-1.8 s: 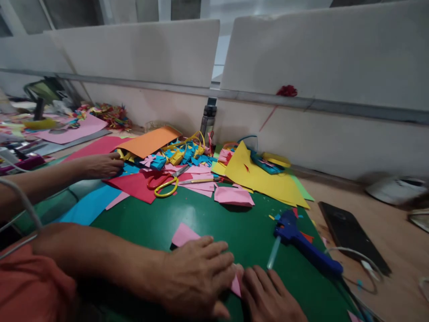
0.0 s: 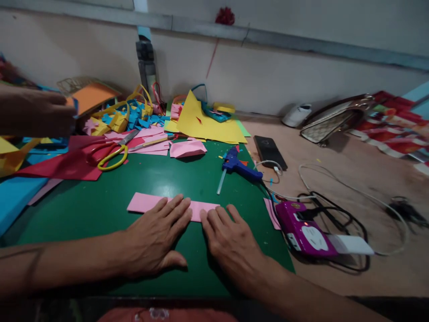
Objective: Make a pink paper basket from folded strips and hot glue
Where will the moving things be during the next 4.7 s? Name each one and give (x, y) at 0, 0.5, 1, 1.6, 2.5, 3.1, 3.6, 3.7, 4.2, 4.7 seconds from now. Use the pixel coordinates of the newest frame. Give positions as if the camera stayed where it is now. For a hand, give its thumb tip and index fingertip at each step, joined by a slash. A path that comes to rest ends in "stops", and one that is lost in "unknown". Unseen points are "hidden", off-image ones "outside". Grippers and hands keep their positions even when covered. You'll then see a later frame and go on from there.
folded pink paper strip: (174, 207) (175, 209) (173, 210) (173, 211) (168, 208) (181, 207) (184, 208) (182, 207) (183, 207) (188, 205)
left hand: (190, 265)/(194, 213) (198, 266)/(194, 215) (191, 285)/(197, 218) (165, 287)/(183, 222) (138, 245)/(141, 208) (167, 256)/(180, 205) (149, 251)/(153, 203) (148, 240)/(147, 201) (196, 264)/(208, 216) (194, 226)/(205, 210)
right hand: (213, 228)/(204, 221) (218, 224)/(207, 214) (206, 223)/(198, 216) (222, 237)/(209, 226) (206, 231)/(196, 215) (190, 257)/(192, 208) (224, 256)/(219, 222) (224, 252)/(218, 223) (179, 151)/(179, 153) (154, 148)/(150, 140)

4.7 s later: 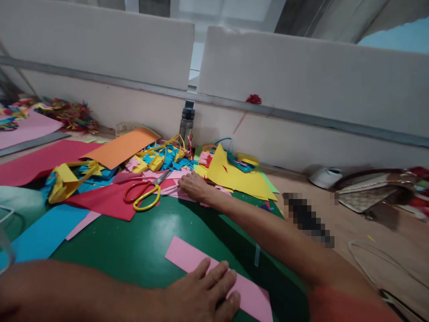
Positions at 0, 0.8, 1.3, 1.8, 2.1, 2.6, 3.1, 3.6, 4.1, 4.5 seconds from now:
folded pink paper strip: (218, 277) (202, 284) (204, 287) (203, 287) (204, 286) (204, 283) (199, 286) stops
slim craft knife: (176, 187) outside outside outside outside outside (271, 317) outside outside outside
left hand: (230, 319)/(240, 291) (217, 311)/(221, 278) (215, 309)/(221, 278) (213, 306)/(221, 285) (217, 309)/(220, 295) (226, 293)/(235, 300) (211, 294)/(238, 298) (204, 289)/(239, 297) (209, 291)/(236, 298) (207, 292)/(236, 296)
right hand: (181, 193)/(179, 184) outside/(286, 317) outside outside outside outside outside outside outside outside

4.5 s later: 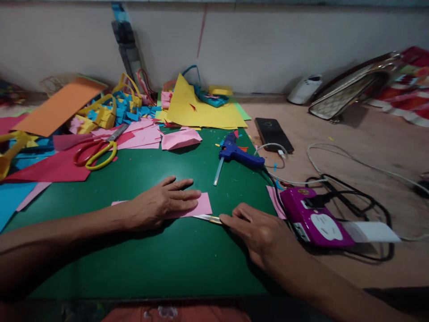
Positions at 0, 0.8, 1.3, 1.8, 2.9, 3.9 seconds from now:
folded pink paper strip: (163, 207) (177, 204) (176, 204) (178, 203) (179, 202) (180, 200)
slim craft knife: (216, 220) (222, 206) (219, 208) (214, 213) (185, 216) (143, 236)
left hand: (174, 210)/(198, 206) (170, 210)/(188, 205) (170, 214)/(190, 203) stops
right hand: (241, 226)/(217, 222) (248, 211)/(223, 206) (250, 216)/(225, 212) (237, 217)/(214, 216) (208, 222)/(187, 221) (172, 240)/(153, 239)

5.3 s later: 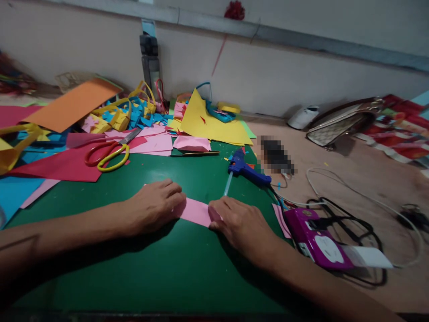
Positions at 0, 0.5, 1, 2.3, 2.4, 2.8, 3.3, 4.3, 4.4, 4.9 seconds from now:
folded pink paper strip: (188, 209) (180, 206) (175, 195) (185, 195) (185, 197) (183, 216) (192, 229) (193, 232) (192, 231) (190, 230)
left hand: (179, 209)/(180, 205) (180, 205)/(187, 200) (182, 198)/(179, 195) (184, 196)/(180, 194) (181, 189)/(179, 191) (185, 208)/(178, 216) (185, 245)/(190, 236) (173, 233)/(171, 244) (172, 229)/(167, 241) (166, 224)/(158, 235)
right hand: (213, 220)/(212, 214) (214, 206)/(209, 204) (213, 218)/(210, 215) (212, 202)/(209, 208) (213, 199)/(210, 206) (210, 214)/(203, 196) (220, 225)/(209, 211) (219, 233)/(218, 246) (222, 230)/(221, 246) (223, 227)/(226, 245)

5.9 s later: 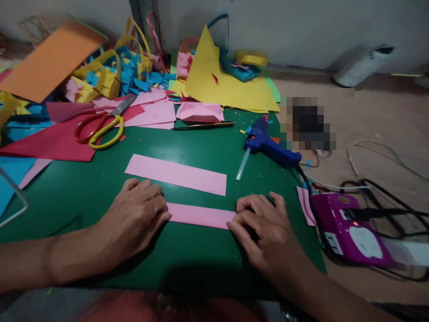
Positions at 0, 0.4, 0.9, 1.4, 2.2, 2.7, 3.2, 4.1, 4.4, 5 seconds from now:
folded pink paper strip: (198, 216) (198, 216) (199, 216) (199, 217) (199, 217) (193, 216) (193, 217) (178, 210) (171, 209) (168, 209)
left hand: (168, 208)/(161, 218) (166, 209)/(162, 216) (164, 209)/(161, 215) (164, 211)/(162, 220) (165, 211)/(160, 220) (164, 218)/(198, 219) (163, 218)/(195, 221) (153, 208)/(147, 216) (141, 205)/(135, 217) (135, 205)/(132, 214)
right hand: (234, 214)/(237, 229) (235, 214)/(236, 229) (236, 213)/(236, 228) (245, 217)/(244, 232) (244, 215)/(244, 228) (225, 232)/(201, 214) (283, 251)/(258, 226) (186, 212)/(192, 220) (187, 207)/(192, 219) (184, 203)/(193, 216)

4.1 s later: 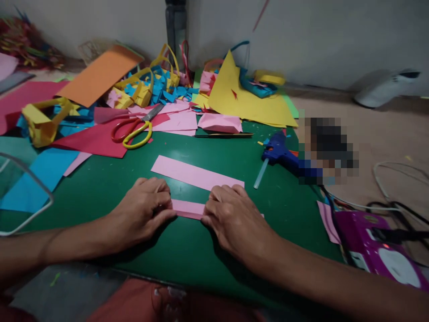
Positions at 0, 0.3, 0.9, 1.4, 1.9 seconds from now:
folded pink paper strip: (198, 211) (191, 209) (188, 209) (188, 210) (194, 210)
left hand: (176, 206)/(168, 213) (165, 202)/(158, 213) (159, 201)/(155, 210) (162, 200)/(156, 208) (170, 213)/(198, 209)
right hand: (204, 214)/(210, 222) (206, 210)/(210, 221) (203, 205)/(211, 218) (203, 205)/(211, 218) (211, 208)/(212, 211)

